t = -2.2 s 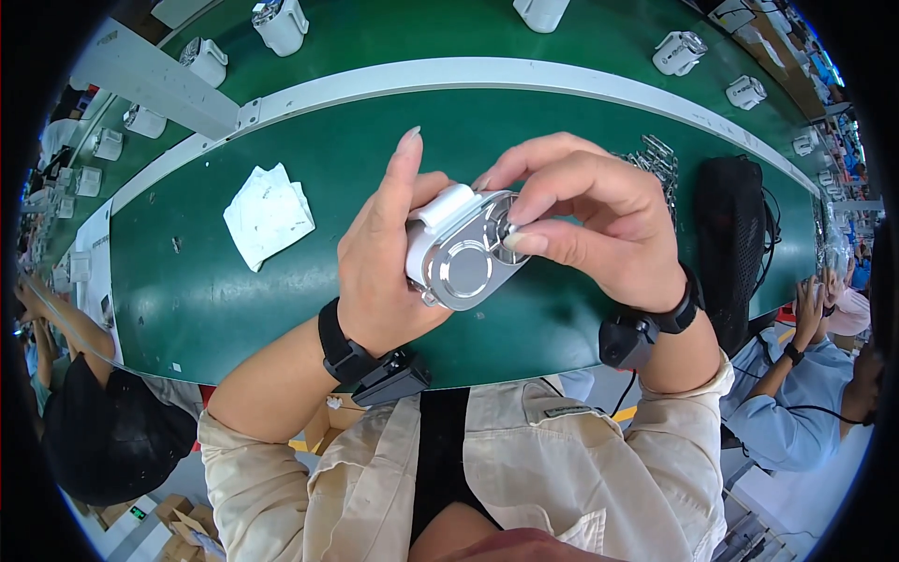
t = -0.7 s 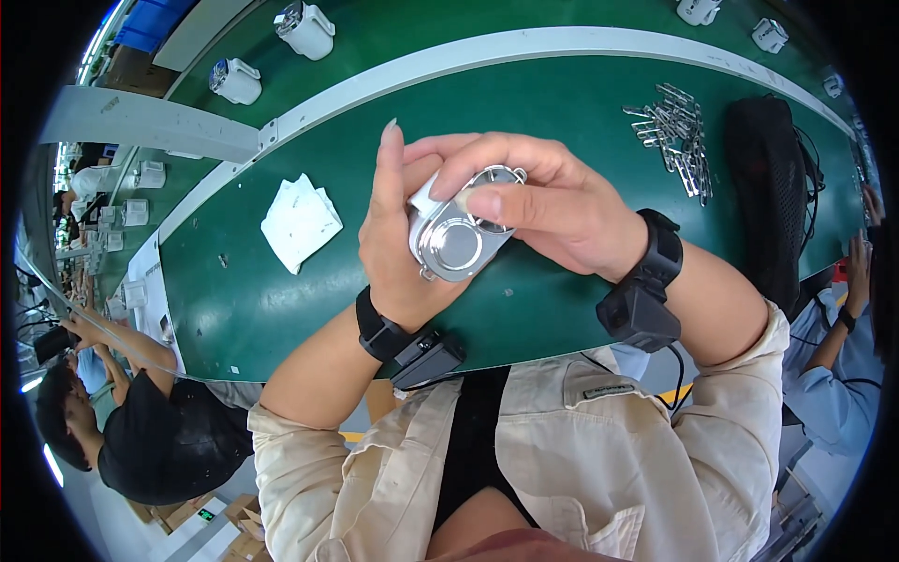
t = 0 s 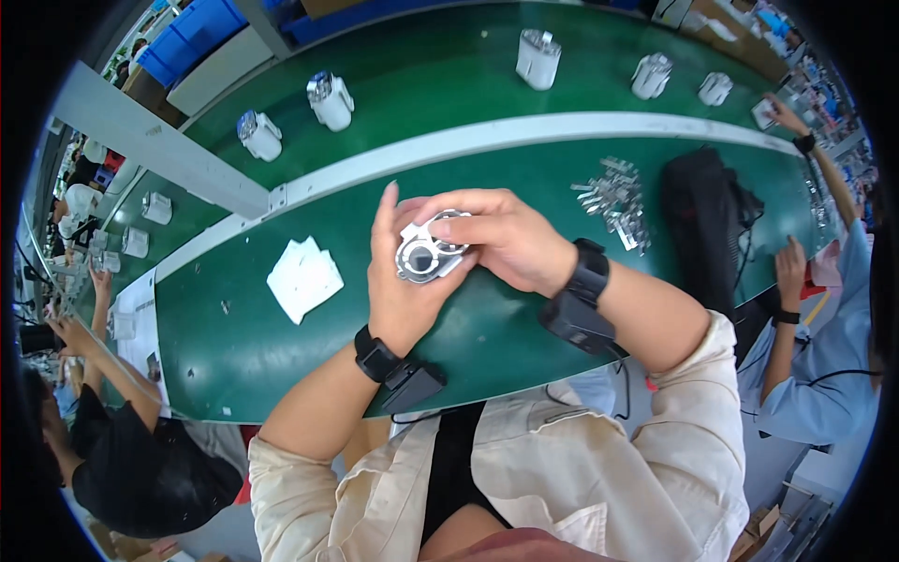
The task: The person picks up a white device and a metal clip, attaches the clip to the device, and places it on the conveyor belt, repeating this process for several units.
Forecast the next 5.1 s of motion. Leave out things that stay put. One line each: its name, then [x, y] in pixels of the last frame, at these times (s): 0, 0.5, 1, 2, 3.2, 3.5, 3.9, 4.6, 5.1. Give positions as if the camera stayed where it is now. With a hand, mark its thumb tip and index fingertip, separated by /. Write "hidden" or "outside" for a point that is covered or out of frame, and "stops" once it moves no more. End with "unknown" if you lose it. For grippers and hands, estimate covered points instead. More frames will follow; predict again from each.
white device with chrome top: [433, 247] [406, 88] [544, 82] stops
white device with chrome top: [538, 59] [538, 59] [545, 83] [440, 271] [436, 276] [418, 280] [419, 281] [433, 277] [451, 294]
left hand: [469, 251]/[385, 184] [418, 257]/[345, 205] [414, 277]/[345, 222] [447, 267]/[409, 213] [458, 281]/[411, 216] [440, 285]/[393, 225] [429, 278]/[396, 225] [456, 292]/[413, 219] [475, 298]/[446, 237]
right hand: [440, 207]/[414, 206] [421, 55]/[416, 63] [525, 90]/[540, 48] [461, 274]/[461, 249] [461, 254]/[456, 243] [450, 268]/[445, 252] [461, 269]/[449, 253] [466, 260]/[455, 229] [466, 283]/[431, 251]

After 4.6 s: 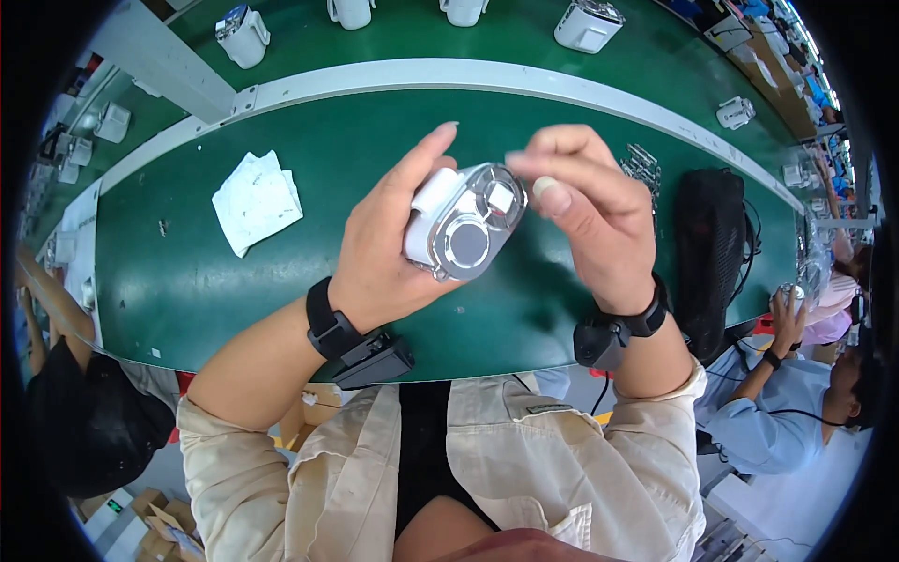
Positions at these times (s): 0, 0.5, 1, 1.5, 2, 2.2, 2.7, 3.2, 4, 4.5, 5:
white device with chrome top: [465, 222] [493, 258] [523, 239] outside [498, 8] stops
white device with chrome top: [464, 10] [464, 10] [464, 10] [464, 10] [464, 10] outside [417, 226] [435, 219] [443, 217] [460, 222] [459, 222]
left hand: [476, 247]/[448, 126] [502, 261]/[502, 165] [526, 259]/[525, 153] [473, 228]/[379, 87] [431, 236]/[347, 105] [427, 239]/[339, 107] [437, 268]/[343, 117] [457, 230]/[377, 116] [454, 219]/[401, 121] [464, 228]/[423, 120] [469, 236]/[436, 120]
right hand: [524, 209]/[509, 158] [534, 247]/[473, 181] [549, 213]/[494, 172] outside outside outside [436, 259]/[336, 135] [472, 248]/[486, 218] [491, 205]/[490, 183] [505, 186]/[474, 150] [503, 200]/[460, 171]

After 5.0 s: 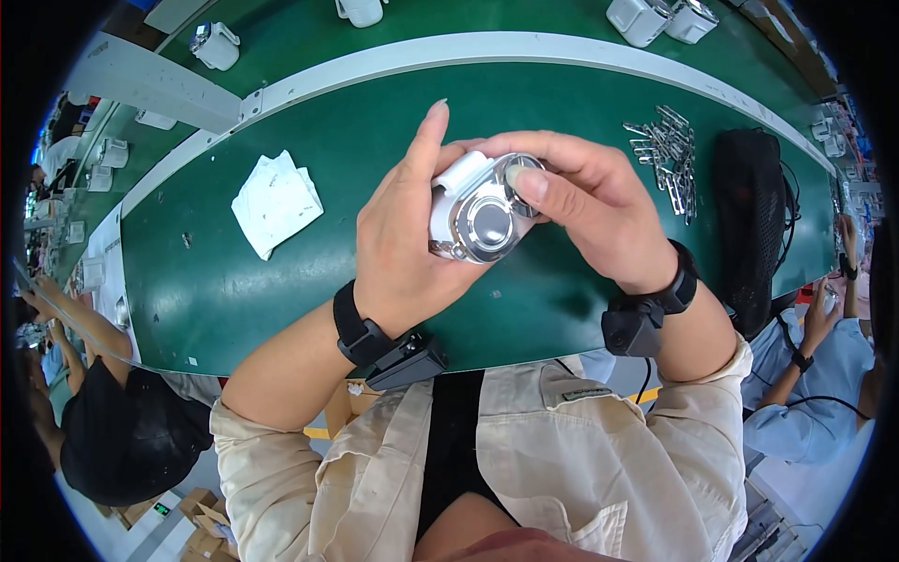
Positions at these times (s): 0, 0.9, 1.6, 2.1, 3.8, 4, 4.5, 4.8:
white device with chrome top: [483, 207] [488, 208] [496, 203] [492, 197] outside [649, 3] [654, 3] [660, 3]
left hand: [495, 222]/[438, 97] [510, 230]/[456, 99] [517, 217]/[462, 88] [518, 215]/[461, 92] [500, 236]/[370, 80] [494, 236]/[371, 89] [479, 237]/[361, 88] [475, 257]/[349, 112]
right hand: [526, 179]/[474, 151] [545, 199]/[538, 174] [551, 171]/[485, 140] [539, 159]/[472, 140] outside outside outside outside

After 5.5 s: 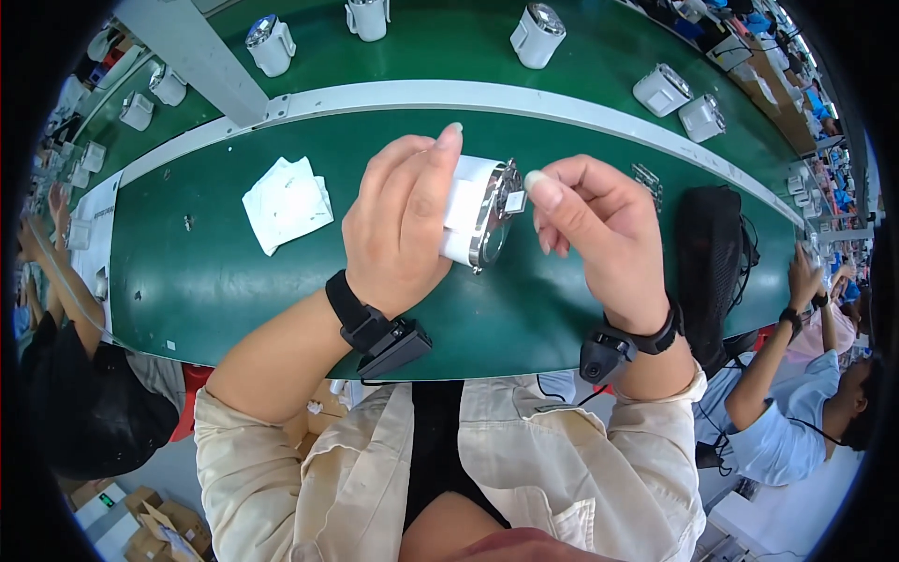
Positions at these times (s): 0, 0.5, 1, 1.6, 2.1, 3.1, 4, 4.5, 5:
white device with chrome top: [478, 212] [482, 214] [481, 208] [482, 212] [486, 214] [496, 214] [494, 261] [495, 272] [526, 270]
left hand: [462, 193]/[450, 118] [484, 213]/[460, 125] [486, 220]/[449, 121] [496, 227]/[457, 125] [487, 219]/[458, 124] [512, 231]/[475, 123] [507, 257]/[479, 163] [492, 286]/[500, 188] [530, 286]/[539, 220]
right hand: [530, 202]/[529, 191] [536, 202]/[526, 197] [529, 200]/[524, 185] [527, 204]/[524, 181] [533, 205]/[530, 182] [550, 209]/[547, 186] [560, 270]/[534, 241] [547, 283]/[529, 257] [568, 270]/[561, 225]

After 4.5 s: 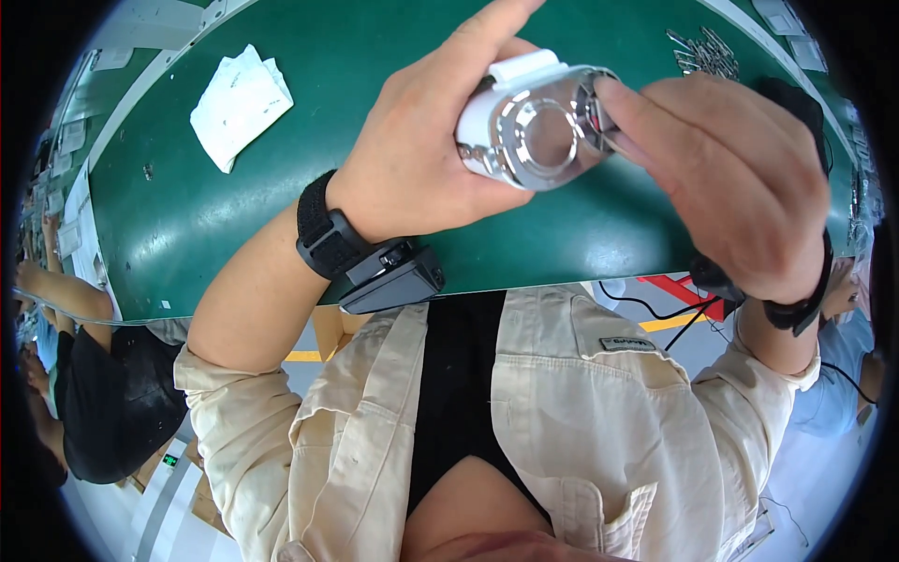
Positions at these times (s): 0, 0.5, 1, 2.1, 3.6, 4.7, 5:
white device with chrome top: [537, 124] [597, 117] [645, 131] [682, 97] hidden hidden hidden
left hand: [533, 156]/outside [610, 159]/outside [622, 165]/outside [651, 161]/outside unknown
right hand: [643, 155]/[614, 90] [702, 133]/[681, 31] [734, 115]/[653, 6] [771, 96]/outside unknown

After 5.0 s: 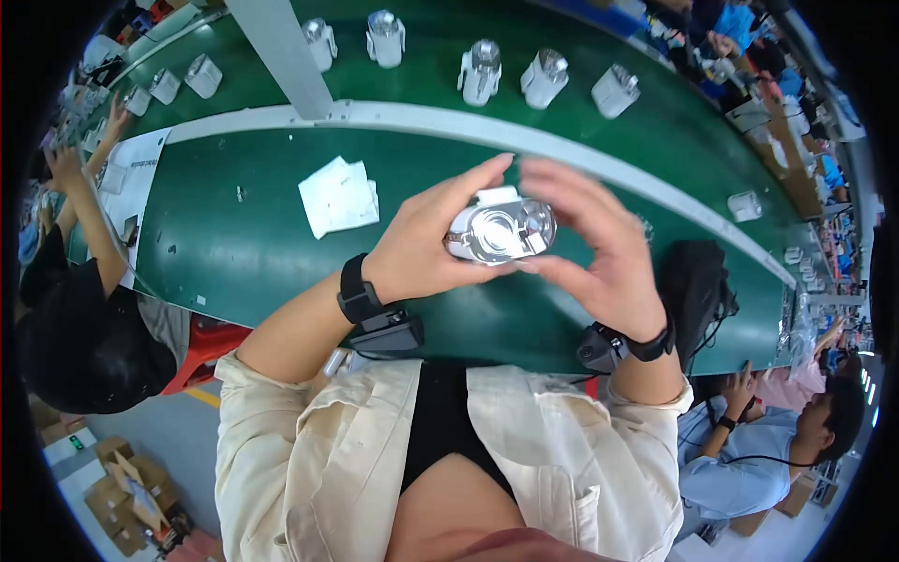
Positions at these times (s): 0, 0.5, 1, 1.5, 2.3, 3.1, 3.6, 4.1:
white device with chrome top: [501, 229] [483, 227] [478, 223] [486, 231] [495, 233] [625, 139] [679, 137] [683, 143]
white device with chrome top: [615, 90] [615, 90] [615, 90] [615, 90] [615, 90] [615, 90] [615, 90] [651, 104]
left hand: [508, 276]/[511, 166] [491, 230]/[488, 163] [488, 225]/[479, 162] [493, 239]/[485, 168] [504, 248]/[499, 168] [524, 240]/[500, 144] [513, 230]/[490, 144] [511, 241]/[482, 142]
right hand: [527, 266]/[534, 199] [516, 225]/[518, 208] [512, 206]/[511, 189] [513, 199]/[504, 174] [517, 211]/[490, 189] [661, 129]/[641, 122] [692, 106]/[702, 116] [655, 113]/[664, 91]

